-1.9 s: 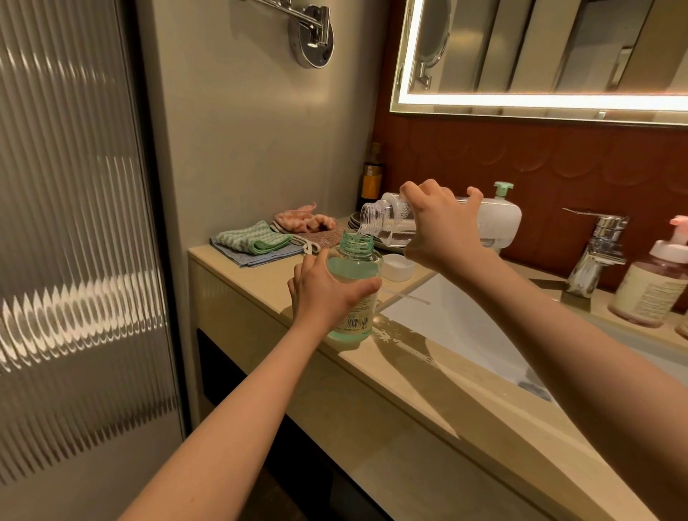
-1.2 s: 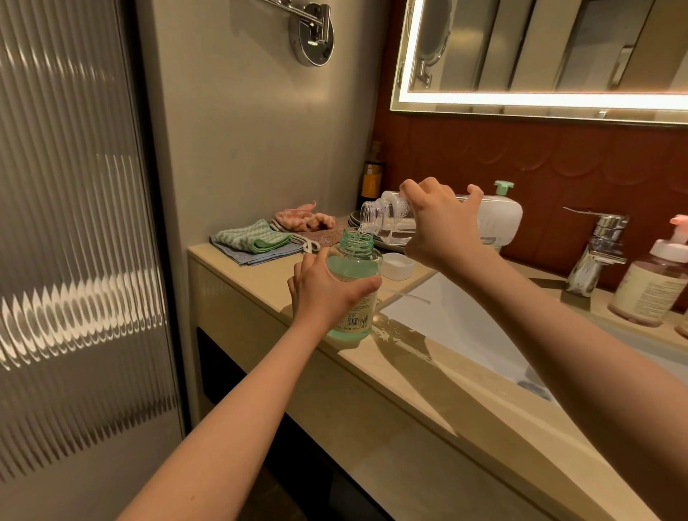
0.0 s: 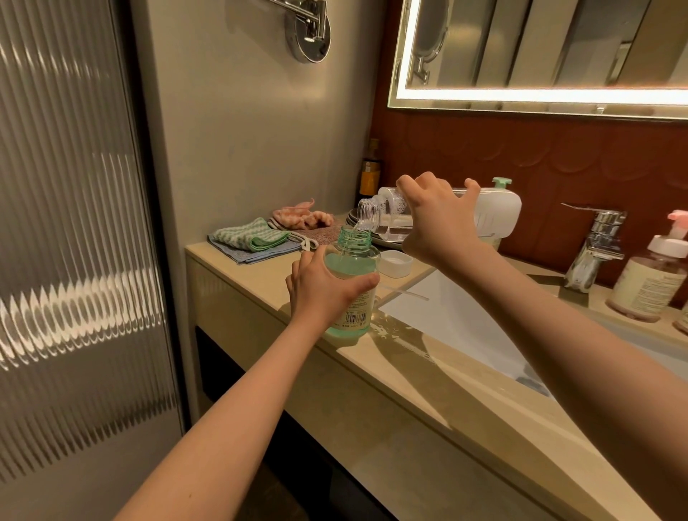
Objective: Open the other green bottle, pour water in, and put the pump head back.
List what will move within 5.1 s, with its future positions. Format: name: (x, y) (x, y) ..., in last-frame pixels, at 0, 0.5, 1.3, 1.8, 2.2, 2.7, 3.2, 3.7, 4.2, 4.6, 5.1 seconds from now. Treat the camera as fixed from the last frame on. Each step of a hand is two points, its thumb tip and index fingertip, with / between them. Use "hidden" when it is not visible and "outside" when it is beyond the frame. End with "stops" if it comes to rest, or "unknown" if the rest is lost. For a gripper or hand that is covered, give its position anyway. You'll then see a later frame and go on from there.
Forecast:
clear water bottle: (441, 213) (441, 212) (441, 210) (441, 210) (441, 209) (442, 207) (441, 205) (441, 203) (442, 200) (442, 196) (442, 192)
right hand: (408, 230)/(396, 184) (408, 229)/(396, 182) (409, 228)/(395, 183) (409, 227)/(395, 182) (410, 226)/(394, 179) (410, 225)/(394, 177) (411, 223)/(392, 177) (410, 222)/(392, 175) (410, 218)/(391, 172) stops

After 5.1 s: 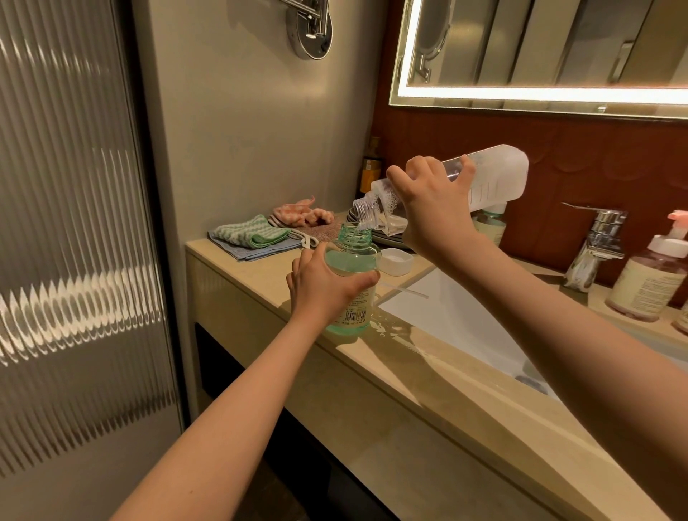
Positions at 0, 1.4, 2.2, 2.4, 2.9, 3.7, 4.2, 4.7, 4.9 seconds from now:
clear water bottle: (443, 190) (439, 163) (448, 193) (445, 216) (403, 204) (392, 213) (400, 201) stops
right hand: (408, 212)/(389, 166) (396, 200)/(375, 160) (405, 217)/(388, 170) (404, 240)/(399, 195) (374, 218)/(408, 195) (373, 223)/(412, 215) (349, 276)/(344, 275) (355, 279)/(353, 279) (361, 287)/(359, 284)

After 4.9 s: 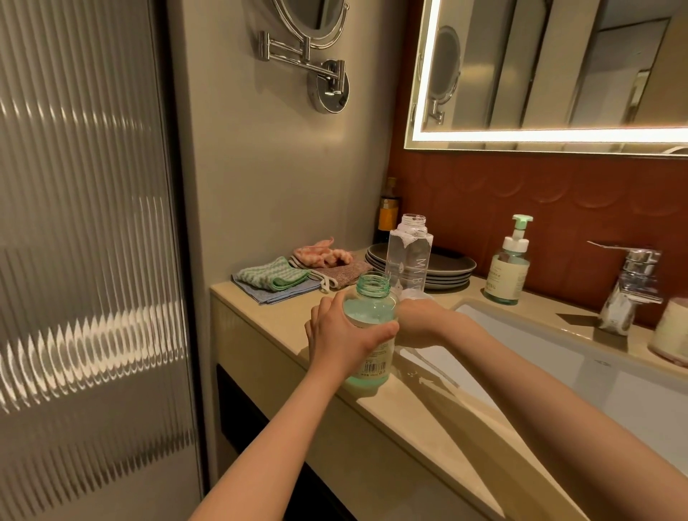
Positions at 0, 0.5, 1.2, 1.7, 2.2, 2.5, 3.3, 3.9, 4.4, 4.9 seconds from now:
green pump head with tube: (414, 353) (417, 259) (400, 181) (373, 258) (372, 277) stops
right hand: (381, 334)/(379, 329) (414, 262)/(409, 246) (388, 184)/(401, 163) (363, 268)/(373, 247) (379, 295)/(368, 269) (383, 276)/(393, 259) (365, 287)/(368, 266) (360, 293)/(379, 264) (350, 287)/(377, 268) (351, 282)/(356, 278)

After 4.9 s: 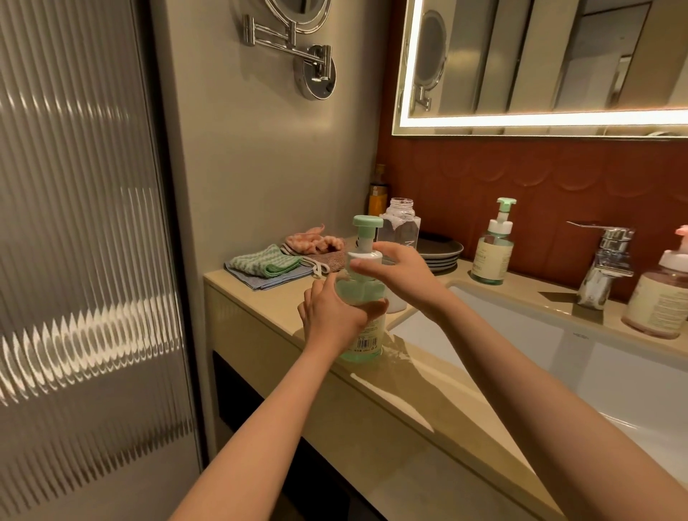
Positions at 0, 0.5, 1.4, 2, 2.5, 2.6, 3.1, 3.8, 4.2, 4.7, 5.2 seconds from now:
green soap bottle: (361, 314) (358, 315) (351, 317) (358, 321) (350, 323) (346, 324) (345, 333) (521, 293) (577, 262) (545, 232) (543, 246)
green pump head with tube: (364, 258) (362, 259) (357, 261) (361, 262) (354, 266) (348, 264) (352, 269) (517, 221) (588, 213) (554, 205) (549, 222)
left hand: (385, 294)/(341, 270) (377, 298)/(339, 269) (372, 298)/(336, 270) (373, 297)/(334, 265) (369, 298)/(330, 264) (378, 297)/(337, 267) (345, 298)/(328, 267) (422, 275)/(406, 253) (539, 275)/(489, 258) (525, 279)/(513, 261) (525, 287)/(516, 259)
right hand: (343, 262)/(347, 258) (334, 256)/(369, 270) (329, 259)/(357, 260) (326, 257)/(354, 256) (322, 262)/(348, 252) (337, 270)/(345, 262) (339, 254)/(359, 260) (403, 229)/(429, 252) (497, 229)/(513, 241) (513, 215)/(531, 226) (519, 228)/(541, 237)

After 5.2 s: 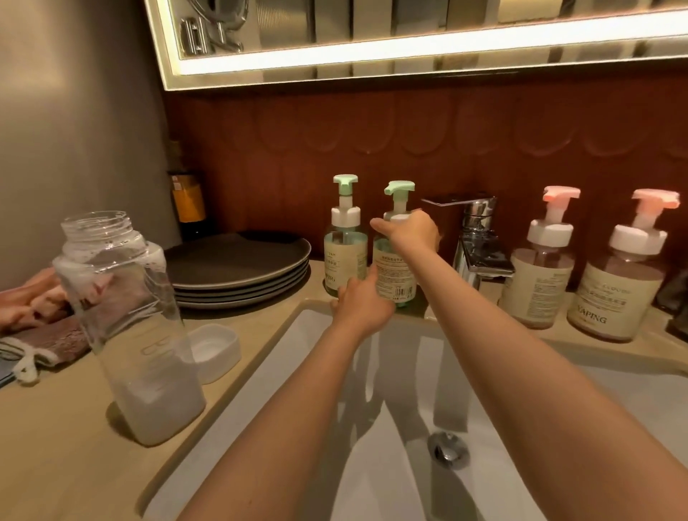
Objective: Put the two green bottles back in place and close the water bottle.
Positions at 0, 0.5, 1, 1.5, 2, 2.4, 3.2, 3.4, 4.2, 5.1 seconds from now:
green soap bottle: (394, 265) (401, 284) hidden hidden hidden hidden hidden hidden hidden hidden
clear water bottle: (131, 331) (131, 331) (131, 331) (92, 354) (97, 386) (79, 403) (71, 402) (81, 400) (67, 407) (79, 402)
white bottle cap: (209, 352) (209, 352) (226, 345) (208, 245) (105, 198) (33, 240) (34, 248) (29, 249) (47, 248) (32, 227)
left hand: (390, 299)/(374, 258) (354, 288)/(345, 263) (195, 257)/(234, 215) (179, 275)/(64, 234) (186, 313)/(125, 284) (171, 328)/(114, 297) (155, 330)/(130, 288) (159, 326)/(142, 290) (162, 331)/(141, 289) (152, 334)/(121, 287)
right hand: (370, 215)/(399, 221) (371, 244)/(386, 225) (190, 363)/(206, 315) (184, 283)/(218, 206) (144, 254)/(52, 161) (86, 289)/outside (90, 264)/outside (79, 233)/outside outside/(47, 226) (104, 220)/outside

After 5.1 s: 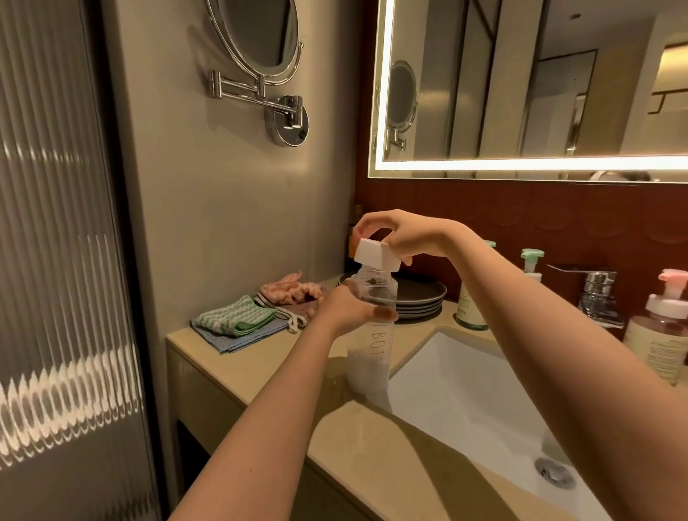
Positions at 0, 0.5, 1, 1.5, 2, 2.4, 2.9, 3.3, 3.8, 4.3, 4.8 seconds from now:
clear water bottle: (372, 330) (371, 329) (370, 329) (371, 329) (371, 329) (371, 329) (370, 331) (368, 329) (364, 318) (361, 286) (355, 285)
white bottle cap: (377, 256) (374, 262) (375, 266) (375, 266) (374, 269) (374, 267) (370, 268) (372, 267) (363, 262) (370, 247) (359, 242)
left hand: (395, 310)/(370, 288) (397, 311)/(382, 283) (396, 312)/(381, 291) (398, 312)/(380, 291) (400, 311)/(371, 294) (398, 310)/(374, 282) (398, 306)/(352, 287) (405, 310)/(368, 290) (367, 327)/(353, 304) (352, 292)/(344, 281) (346, 296)/(342, 280)
right hand: (397, 256)/(352, 241) (376, 270)/(352, 246) (351, 251)/(356, 237) (355, 255)/(362, 240) (345, 258)/(370, 237) (347, 270)/(352, 241) (342, 273)/(359, 246) (357, 249)/(383, 226) (356, 338)/(368, 311) (346, 300)/(370, 284) (342, 299)/(366, 285)

